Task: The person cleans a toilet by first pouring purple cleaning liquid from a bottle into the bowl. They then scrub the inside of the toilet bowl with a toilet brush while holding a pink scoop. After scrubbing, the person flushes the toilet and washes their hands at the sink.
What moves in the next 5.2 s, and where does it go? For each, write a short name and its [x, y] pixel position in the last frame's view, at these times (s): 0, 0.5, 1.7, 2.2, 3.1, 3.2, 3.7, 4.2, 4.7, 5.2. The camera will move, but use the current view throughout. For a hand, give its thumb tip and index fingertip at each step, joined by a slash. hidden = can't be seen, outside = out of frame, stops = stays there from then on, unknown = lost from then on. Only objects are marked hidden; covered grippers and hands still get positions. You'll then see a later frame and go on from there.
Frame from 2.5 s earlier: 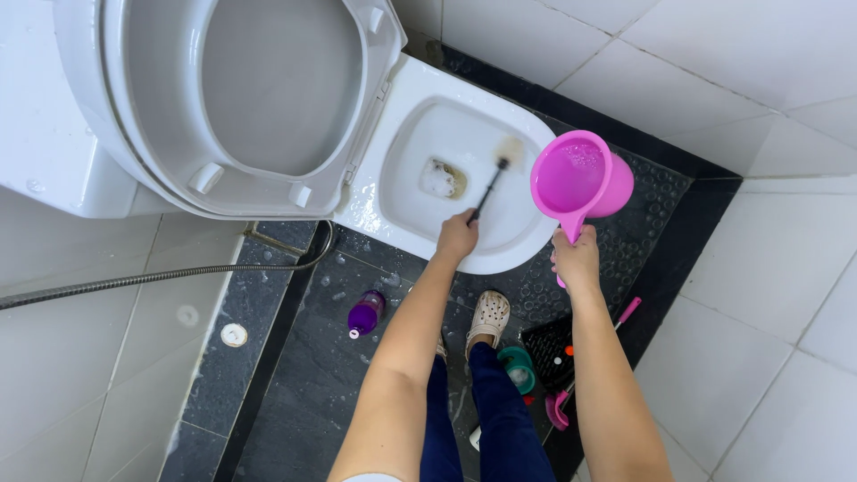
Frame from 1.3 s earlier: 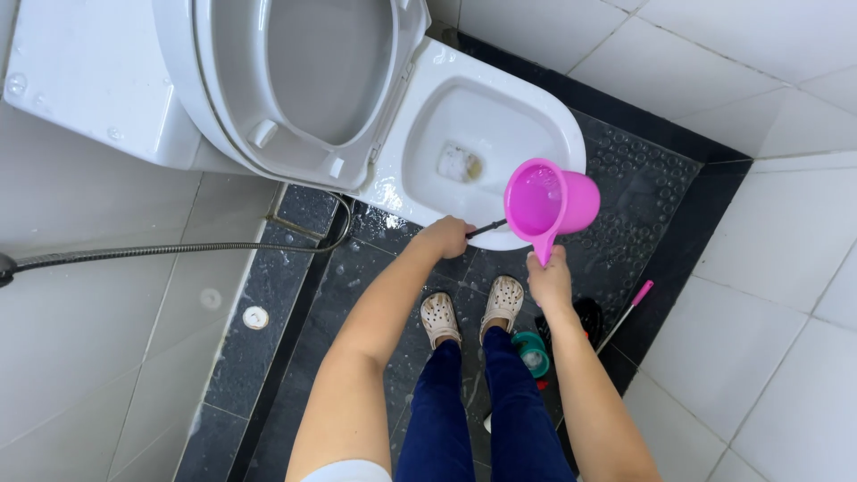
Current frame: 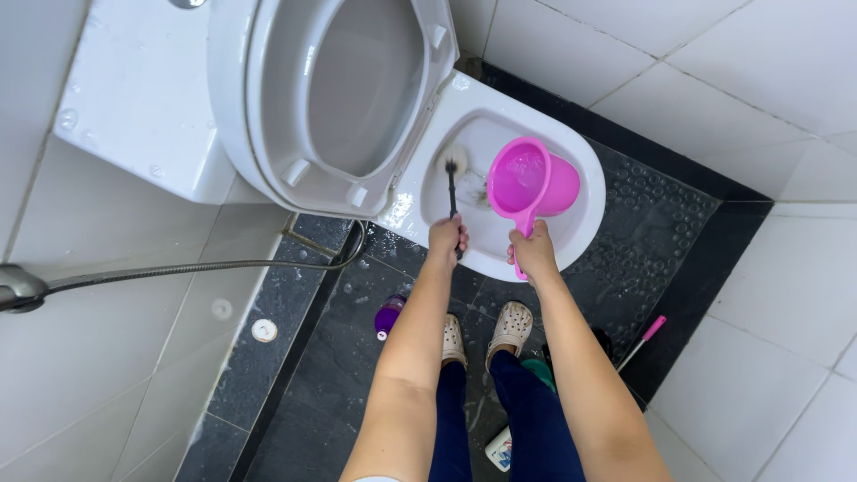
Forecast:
toilet brush with black handle: [453, 195] [465, 187] [478, 202] [481, 196] [454, 199] [458, 202] [444, 189] [446, 182] [474, 172] [501, 171]
pink plastic scoop: [530, 183] [540, 169] [572, 177] [558, 175] [535, 179] [531, 180] [534, 172] [542, 168] [563, 179] [587, 180]
left hand: [458, 213]/[462, 219] [471, 233]/[464, 222] [461, 223]/[458, 225] [459, 202]/[465, 204] [446, 207]/[446, 210] [459, 213]/[461, 217] [436, 207]/[436, 209] [437, 204]/[437, 206] [452, 202]/[449, 199] [496, 198]/[499, 199]
right hand: [512, 230]/[520, 227] [520, 220]/[529, 217] [545, 225]/[554, 224] [542, 223]/[550, 222] [525, 226]/[530, 225] [521, 226]/[527, 226] [523, 221]/[528, 220] [528, 219]/[535, 219] [541, 227]/[548, 228] [557, 227]/[566, 228]

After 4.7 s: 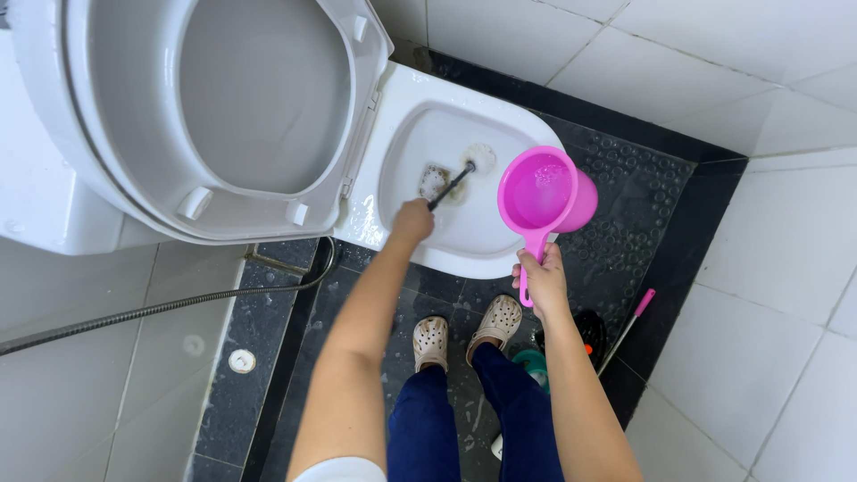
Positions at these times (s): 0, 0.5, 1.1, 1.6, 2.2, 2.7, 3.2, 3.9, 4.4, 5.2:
toilet brush with black handle: [454, 183] [482, 184] [505, 236] [464, 289] [448, 297] [356, 206] [341, 193] [380, 188] [449, 187] [510, 200]
pink plastic scoop: [545, 197] [570, 200] [611, 229] [568, 306] [554, 309] [443, 193] [401, 161] [466, 167] [553, 175] [608, 169]
left hand: [431, 216]/[428, 212] [476, 212]/[480, 213] [490, 266]/[490, 267] [457, 343]/[457, 330] [437, 341]/[438, 337] [349, 249]/[351, 242] [336, 244]/[334, 230] [364, 239]/[363, 222] [427, 242]/[425, 224] [485, 242]/[485, 226]
right hand: [521, 248]/[529, 248] [539, 249]/[548, 250] [567, 287]/[578, 286] [545, 362]/[554, 351] [530, 366]/[540, 353] [421, 244]/[435, 236] [378, 217]/[391, 213] [432, 218]/[446, 214] [511, 226]/[524, 220] [564, 223]/[578, 217]

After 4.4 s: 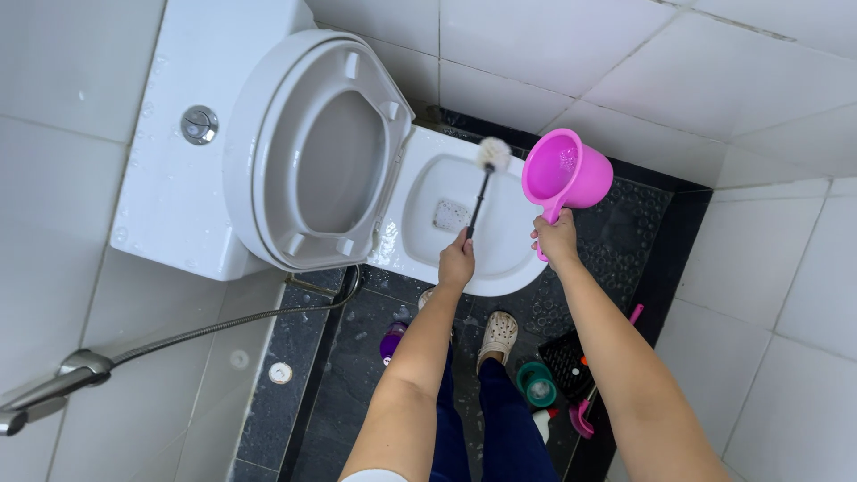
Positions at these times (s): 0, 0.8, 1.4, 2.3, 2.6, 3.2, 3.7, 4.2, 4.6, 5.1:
toilet brush with black handle: [481, 194] [532, 200] [544, 262] [434, 311] [372, 287] [351, 245] [370, 192] [376, 254] [389, 268] [376, 259]
pink plastic scoop: [565, 174] [608, 164] [622, 221] [503, 276] [441, 252] [397, 196] [404, 167] [409, 197] [439, 220] [459, 231]
left hand: [468, 240]/[464, 226] [515, 236]/[513, 224] [519, 300]/[517, 284] [428, 360]/[422, 343] [374, 347]/[364, 323] [352, 296]/[343, 281] [374, 232]/[367, 225] [381, 299]/[374, 290] [385, 307]/[381, 296] [381, 279]/[387, 285]
right hand: [536, 218]/[546, 213] [579, 211]/[589, 206] [592, 267]/[603, 264] [482, 328]/[493, 321] [429, 306]/[439, 298] [379, 242]/[388, 232] [389, 213]/[398, 204] [397, 245]/[405, 238] [426, 272]/[435, 262] [447, 272]/[456, 268]

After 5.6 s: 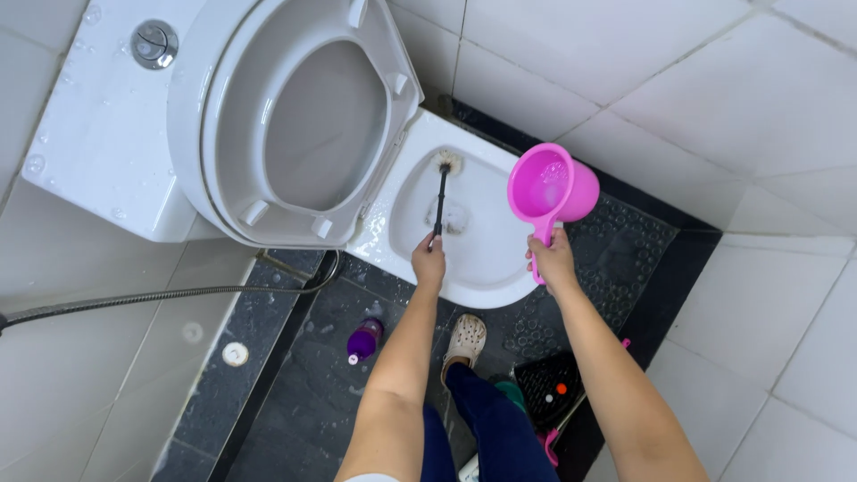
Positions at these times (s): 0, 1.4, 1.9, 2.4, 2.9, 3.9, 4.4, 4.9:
toilet brush with black handle: [441, 201] [489, 172] [507, 187] [478, 235] [476, 225] [461, 201] [467, 229] [439, 197]
pink plastic scoop: [552, 189] [601, 194] [600, 202] [582, 200] [542, 195] [527, 198] [525, 193] [520, 206]
left hand: [440, 237]/[438, 232] [474, 199]/[477, 199] [493, 218]/[495, 230] [448, 245]/[447, 240] [453, 233]/[449, 233] [443, 240]/[440, 231] [457, 258]/[459, 253] [427, 219]/[422, 212]
right hand: [529, 233]/[537, 232] [564, 241]/[572, 239] [567, 242]/[575, 241] [554, 246]/[562, 243] [522, 241]/[529, 238] [509, 244]/[516, 242] [510, 246]/[516, 242] [507, 250]/[514, 249]

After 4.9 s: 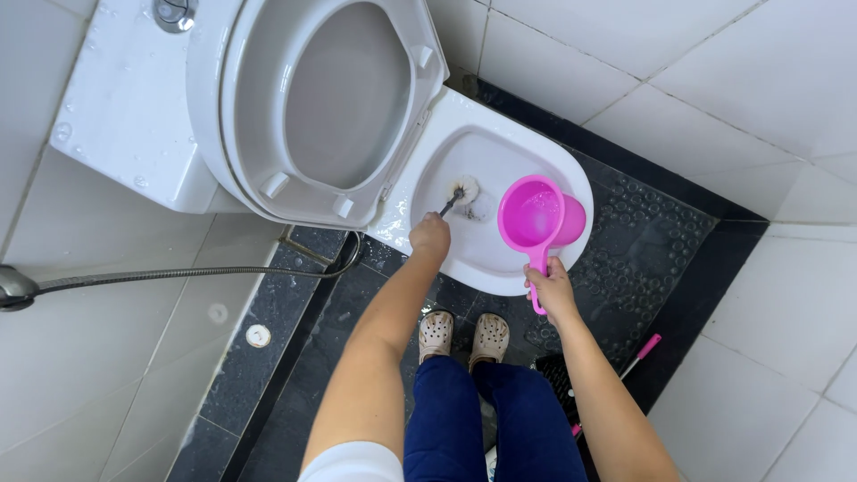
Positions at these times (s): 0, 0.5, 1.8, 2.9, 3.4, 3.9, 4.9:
toilet brush with black handle: [450, 205] [472, 246] [363, 365] outside outside [171, 477] [135, 459]
pink plastic scoop: [540, 218] [554, 223] [543, 291] [298, 394] [252, 460] [235, 468] [187, 449]
left hand: [438, 229]/[432, 221] [452, 264]/[452, 260] [338, 379]/[352, 355] outside outside [199, 460]/[196, 447] [141, 432]/[130, 426]
right hand: [525, 266]/[532, 264] [532, 272]/[539, 272] [532, 360]/[545, 347] [349, 436]/[356, 416] outside outside outside/[222, 477]

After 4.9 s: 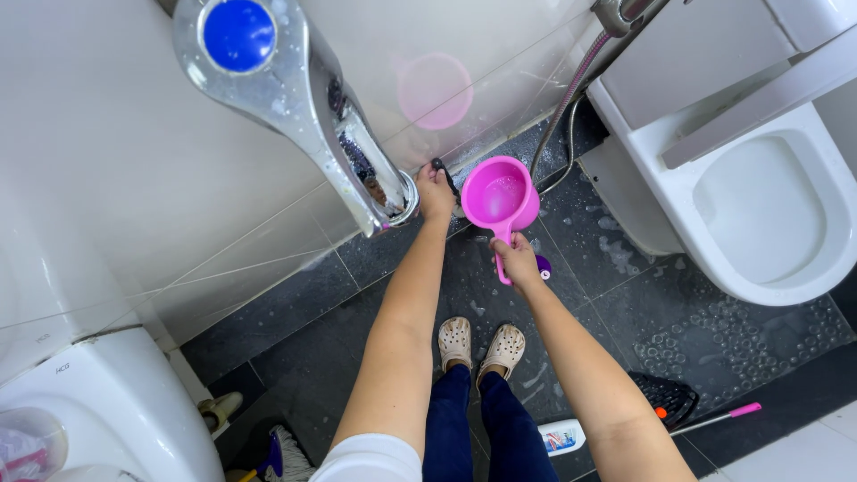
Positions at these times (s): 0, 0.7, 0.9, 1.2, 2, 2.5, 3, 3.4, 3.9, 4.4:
pink plastic scoop: [499, 198] [533, 237] [582, 254] [611, 265] [609, 293] [451, 353] outside outside outside [61, 465]
small white scrub brush: [154, 458] [154, 458] [154, 458] [154, 458] [154, 458] [154, 458] [154, 458] [154, 458] [154, 458] [160, 432]
left hand: [442, 171]/[433, 162] [509, 242]/[506, 243] [532, 262]/[522, 264] [573, 278]/[559, 288] [557, 296]/[536, 285] [406, 385]/[393, 381] outside outside outside outside
right hand: [493, 239]/[497, 240] [526, 277]/[525, 283] [573, 298]/[563, 307] [604, 327]/[584, 333] [588, 262]/[566, 236] [435, 308]/[426, 288] outside outside [163, 423]/[165, 403] [193, 417]/[221, 387]

